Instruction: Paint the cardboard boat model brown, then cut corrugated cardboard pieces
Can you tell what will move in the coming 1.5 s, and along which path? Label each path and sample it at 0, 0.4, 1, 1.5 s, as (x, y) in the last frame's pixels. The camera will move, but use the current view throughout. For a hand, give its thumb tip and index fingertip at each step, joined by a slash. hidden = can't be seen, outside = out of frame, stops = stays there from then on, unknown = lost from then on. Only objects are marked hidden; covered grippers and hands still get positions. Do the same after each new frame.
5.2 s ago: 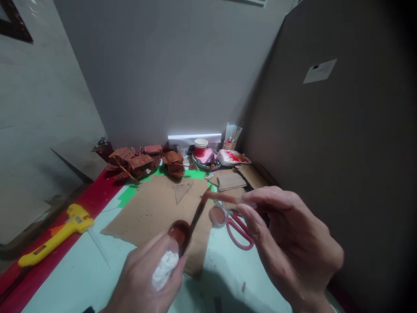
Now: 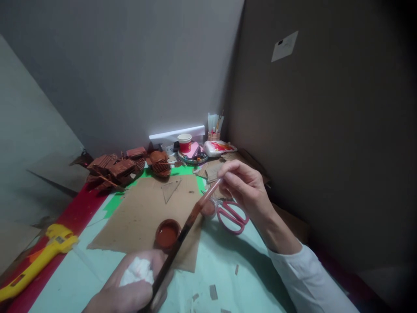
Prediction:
thin cardboard strip: (208, 194) (206, 196) (200, 202) (190, 212)
right hand: (225, 173)/(221, 177) (219, 176)/(218, 178) (211, 181)/(212, 186) (198, 189)/(201, 195)

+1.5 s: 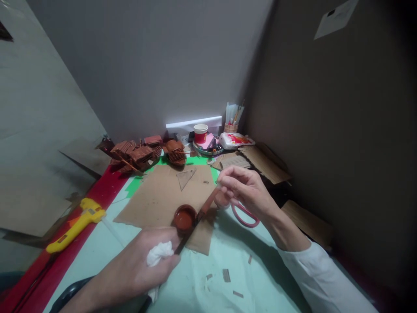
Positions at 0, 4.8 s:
paintbrush: (188, 235) (245, 101)
right hand: (220, 178)/(221, 184) (220, 135)/(221, 137)

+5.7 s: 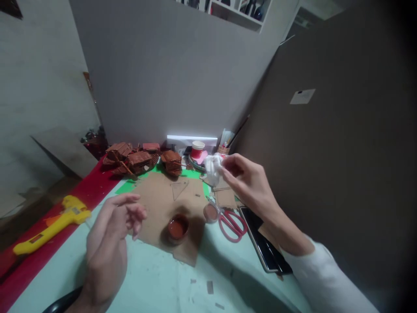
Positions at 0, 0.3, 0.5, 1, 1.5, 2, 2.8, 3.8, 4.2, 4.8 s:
crumpled white tissue: (213, 169) (202, 185) (195, 189) (217, 171) (235, 235) (223, 260) (220, 312) outside (211, 262) (214, 282)
brown paint jar: (177, 229) (177, 229) (177, 229) (177, 229) (177, 229) (176, 229) (175, 228) (165, 223) (163, 222) (166, 225)
left hand: (127, 205)/(138, 200) (141, 205)/(141, 203) (138, 204)/(139, 203) (159, 203)/(152, 197) (174, 245)/(170, 205) (176, 246)/(176, 207) (178, 240)/(177, 206) (173, 233)/(165, 202) (169, 233)/(163, 202) (171, 234)/(166, 203)
right hand: (218, 173)/(219, 174) (201, 184)/(204, 182) (196, 192)/(198, 187) (217, 172)/(219, 174) (239, 224)/(241, 232) (236, 265)/(228, 269) outside outside (217, 246)/(209, 231) (215, 220)/(205, 202)

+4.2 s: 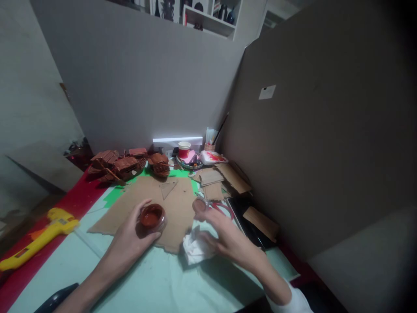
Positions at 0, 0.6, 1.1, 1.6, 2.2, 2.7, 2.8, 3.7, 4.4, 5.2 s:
crumpled white tissue: (197, 246) (202, 260) stops
brown paint jar: (152, 219) (155, 221) (157, 222) (161, 223) (163, 224) (161, 226) stops
round jar lid: (199, 206) (200, 204) (187, 205) (183, 216) (182, 215) (173, 216) (168, 219) (163, 223) stops
left hand: (158, 228)/(151, 201) (160, 229)/(154, 202) (163, 232)/(158, 204) (163, 234)/(159, 205) (163, 236)/(160, 206) (163, 237)/(160, 208) (164, 237)/(161, 208) (164, 239)/(161, 210) stops
right hand: (203, 233)/(195, 221) (203, 212)/(192, 197) (190, 215)/(181, 190) (186, 226)/(171, 196) (187, 218)/(170, 200) (177, 223)/(158, 200) (173, 229)/(157, 201) (162, 234)/(156, 223) (163, 232)/(165, 225) (157, 229)/(169, 225)

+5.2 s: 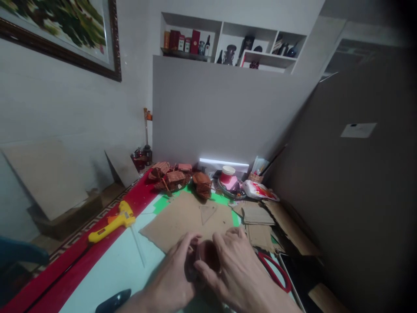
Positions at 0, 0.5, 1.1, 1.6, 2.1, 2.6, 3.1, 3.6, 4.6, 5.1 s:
brown paint jar: (201, 259) (202, 261) (197, 260) (199, 258) (201, 255) (201, 259) (202, 261) (226, 238) (226, 191) (233, 197)
round jar lid: (208, 255) (210, 256) (209, 255) (212, 254) (212, 253) (212, 253) (210, 257) (231, 230) (227, 188) (235, 193)
left hand: (206, 277)/(202, 239) (203, 276)/(202, 238) (204, 268)/(200, 237) (204, 266)/(197, 237) (207, 261)/(198, 235) (203, 267)/(197, 234) (200, 270)/(196, 237) (198, 262)/(193, 224) unknown
right hand: (202, 262)/(212, 262) (206, 268)/(214, 263) (200, 263)/(217, 262) (199, 261)/(220, 259) (207, 270)/(215, 250) (197, 255)/(219, 258) (201, 267)/(214, 260) (221, 234)/(235, 236) (224, 192)/(226, 187) (231, 198)/(233, 194)

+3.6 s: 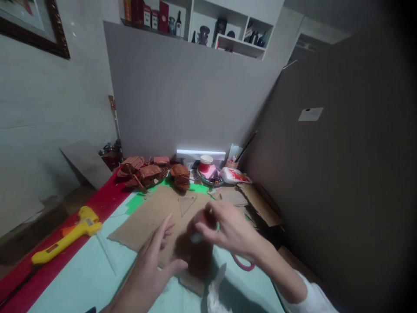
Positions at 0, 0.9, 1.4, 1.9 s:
brown paint jar: (203, 226) (205, 180) (212, 185) (213, 187)
round jar lid: (207, 218) (206, 177) (213, 181) (215, 183)
right hand: (198, 224)/(211, 222) (203, 181)/(205, 176) (210, 186)/(212, 182) (213, 185)/(215, 181)

